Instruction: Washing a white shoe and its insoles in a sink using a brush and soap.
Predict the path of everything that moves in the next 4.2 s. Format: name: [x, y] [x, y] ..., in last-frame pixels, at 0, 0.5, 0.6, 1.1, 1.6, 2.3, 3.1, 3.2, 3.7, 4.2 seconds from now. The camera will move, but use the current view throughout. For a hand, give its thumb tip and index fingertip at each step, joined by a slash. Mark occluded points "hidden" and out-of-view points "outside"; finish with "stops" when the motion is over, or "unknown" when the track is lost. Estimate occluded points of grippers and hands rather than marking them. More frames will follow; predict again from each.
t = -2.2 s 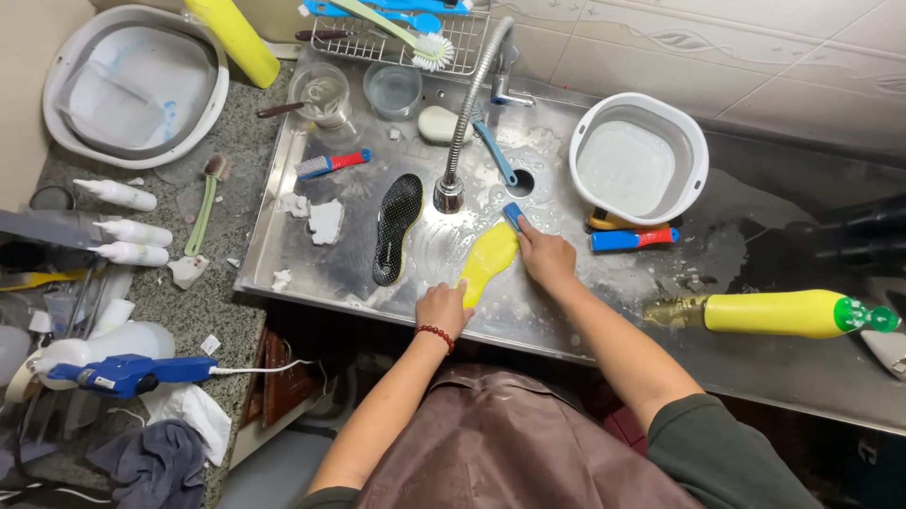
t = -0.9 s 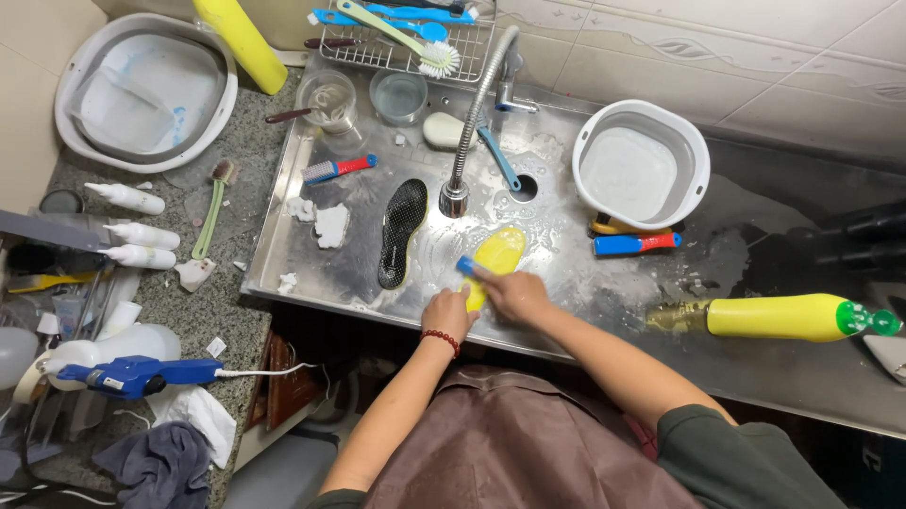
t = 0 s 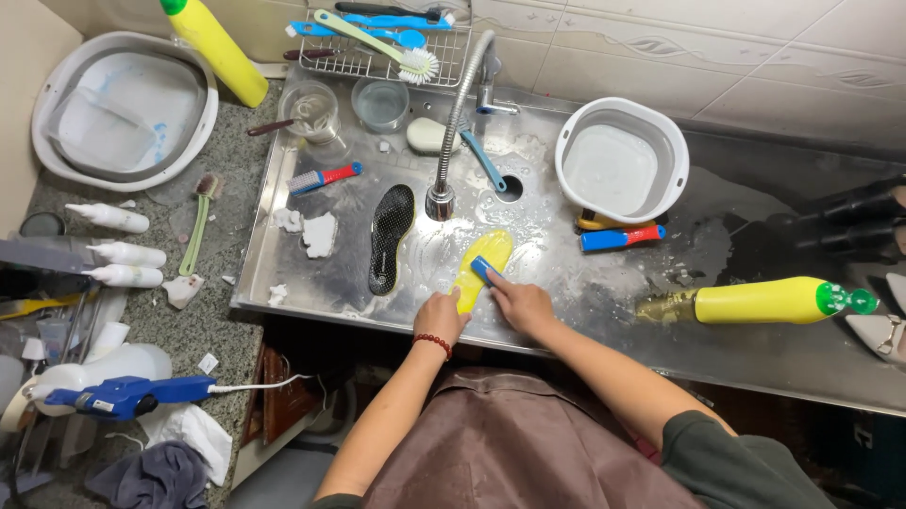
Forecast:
yellow and black insole: [478, 266] [478, 272] [480, 270] [483, 268] [472, 267] [431, 270] stops
yellow and black insole: [388, 238] [388, 238] [388, 238] [388, 238] [388, 238] [388, 232] [434, 256] stops
blue and red scrub brush: [487, 271] [535, 234] [561, 223] [486, 283] [532, 229] [601, 168] [448, 236] [431, 271] [429, 270] [423, 272]
left hand: [470, 318]/[459, 289] [452, 310]/[451, 281] [448, 302]/[446, 271] [457, 320]/[459, 310] [451, 320]/[452, 315] [396, 287]/[383, 258] [443, 318]/[430, 299] [442, 318]/[430, 299] [441, 321]/[431, 298] [448, 323]/[430, 297]
right hand: [502, 278]/[496, 258] [534, 253]/[533, 237] [558, 238]/[560, 222] [503, 297]/[496, 278] [531, 248]/[528, 230] [612, 180]/[610, 164] [453, 255]/[448, 238] [451, 263]/[443, 245] [451, 264]/[444, 247] [444, 266]/[436, 251]

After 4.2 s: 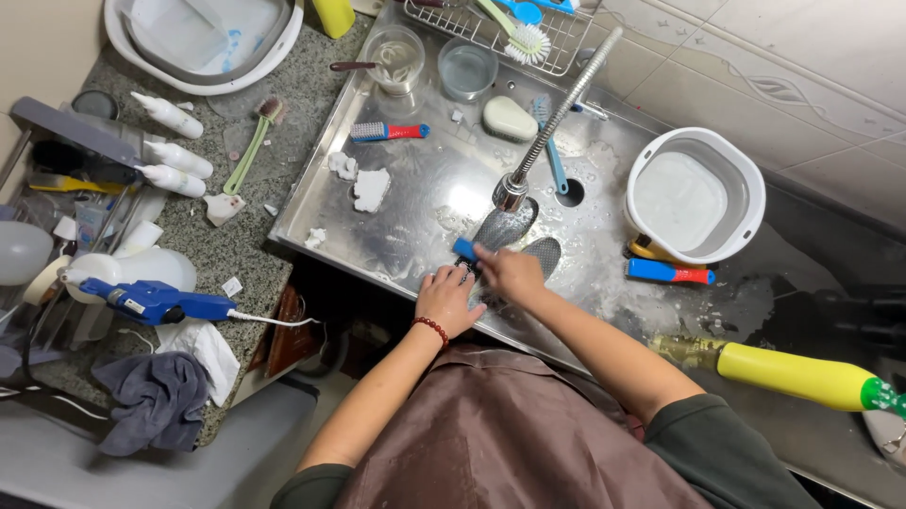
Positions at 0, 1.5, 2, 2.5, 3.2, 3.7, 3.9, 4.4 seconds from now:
blue and red scrub brush: [470, 252] [481, 236] [482, 247] [544, 202] [516, 229] [502, 220] [511, 218] [531, 209]
left hand: [483, 310]/[471, 278] [486, 313]/[466, 278] [486, 310]/[466, 270] [477, 293]/[466, 279] [490, 262]/[500, 236] [490, 254]/[502, 233] stops
right hand: [493, 252]/[489, 234] [486, 255]/[480, 240] [504, 248]/[502, 232] [545, 216]/[546, 201] [529, 241]/[529, 226] [521, 227]/[521, 212] stops

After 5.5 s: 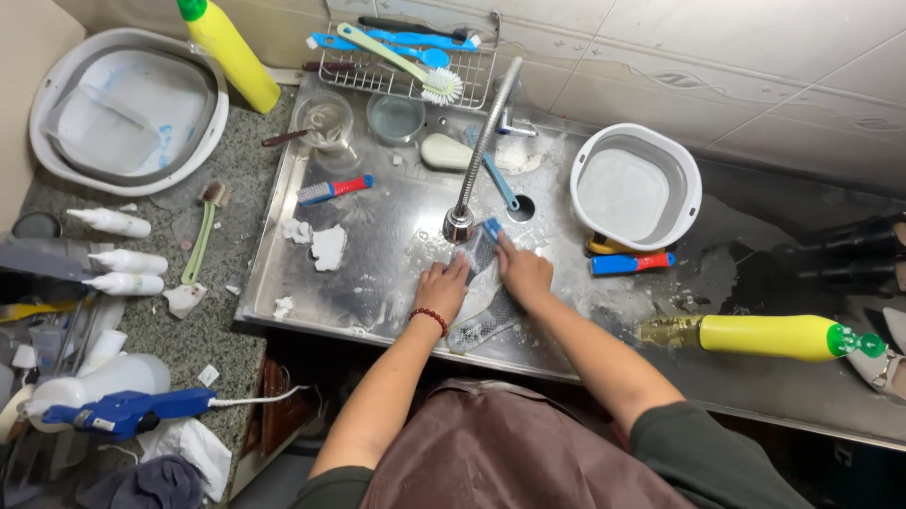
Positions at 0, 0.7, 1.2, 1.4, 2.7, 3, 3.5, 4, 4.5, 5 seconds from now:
yellow and black insole: [469, 266] [463, 267] [458, 280] [465, 287] [449, 269] [450, 268] [449, 279] stops
blue and red scrub brush: [495, 232] [476, 249] [526, 247] [527, 284] [477, 246] [478, 231] [453, 267] [435, 283] [455, 246] [463, 247]
left hand: [465, 294]/[466, 264] [460, 287]/[464, 279] [471, 254]/[483, 241] [464, 246]/[473, 230] [440, 322]/[442, 308] stops
right hand: [493, 261]/[492, 244] [485, 259]/[479, 242] [530, 264]/[532, 248] [531, 297]/[533, 279] [473, 272]/[466, 258] [470, 256]/[463, 244] [470, 271]/[459, 256] [457, 281]/[448, 266] [469, 266]/[462, 251] [470, 266]/[465, 254]

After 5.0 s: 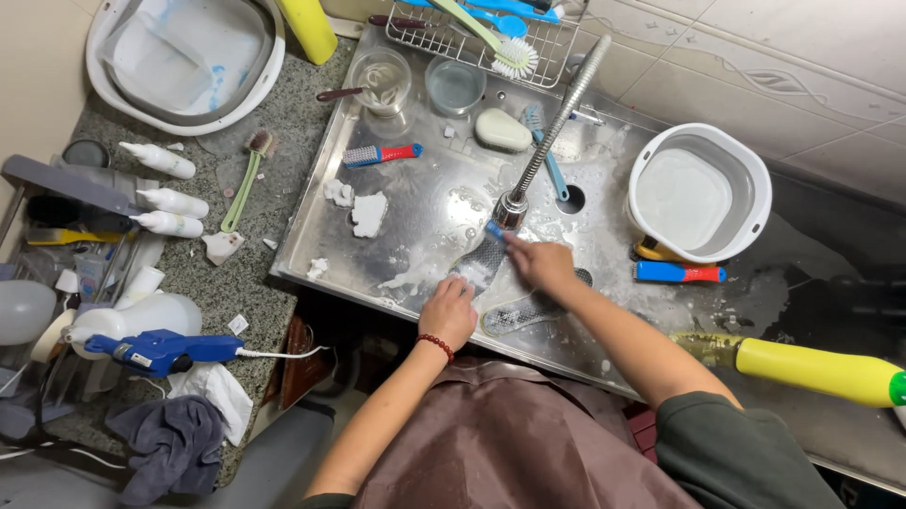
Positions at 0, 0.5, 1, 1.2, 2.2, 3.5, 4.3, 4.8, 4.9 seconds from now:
blue and red scrub brush: [500, 233] [493, 237] [498, 243] [522, 221] [480, 243] [507, 278] [498, 246] [523, 212] [485, 239]
left hand: [471, 309]/[471, 290] [470, 308]/[471, 292] [470, 308]/[472, 289] [471, 308]/[473, 288] [503, 333]/[470, 290] [456, 290]/[465, 274] [456, 286]/[465, 268] [464, 291]/[466, 273] [468, 301]/[465, 272]
right hand: [505, 254]/[500, 241] [510, 248]/[507, 230] [518, 249]/[513, 231] [521, 248]/[516, 230] [488, 254]/[472, 251] [514, 287]/[495, 283] [520, 252]/[508, 237] [521, 232]/[514, 214] [511, 251]/[501, 232]

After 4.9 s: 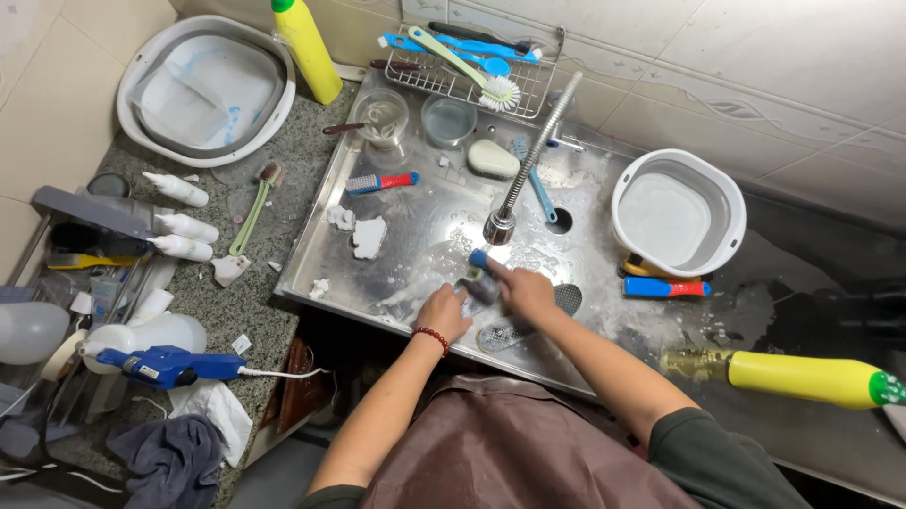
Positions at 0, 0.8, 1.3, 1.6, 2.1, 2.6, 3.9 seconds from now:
blue and red scrub brush: [484, 262] [510, 279] [477, 281] [493, 265] [482, 272] [479, 265] [500, 258]
left hand: [469, 320]/[466, 293] [471, 326]/[472, 303] [501, 351]/[475, 315] stops
right hand: [509, 273]/[500, 254] [520, 295]/[516, 277] [498, 293]/[486, 276] [503, 279]/[496, 263] [498, 280]/[492, 261] [496, 279]/[489, 261] [508, 281]/[498, 266]

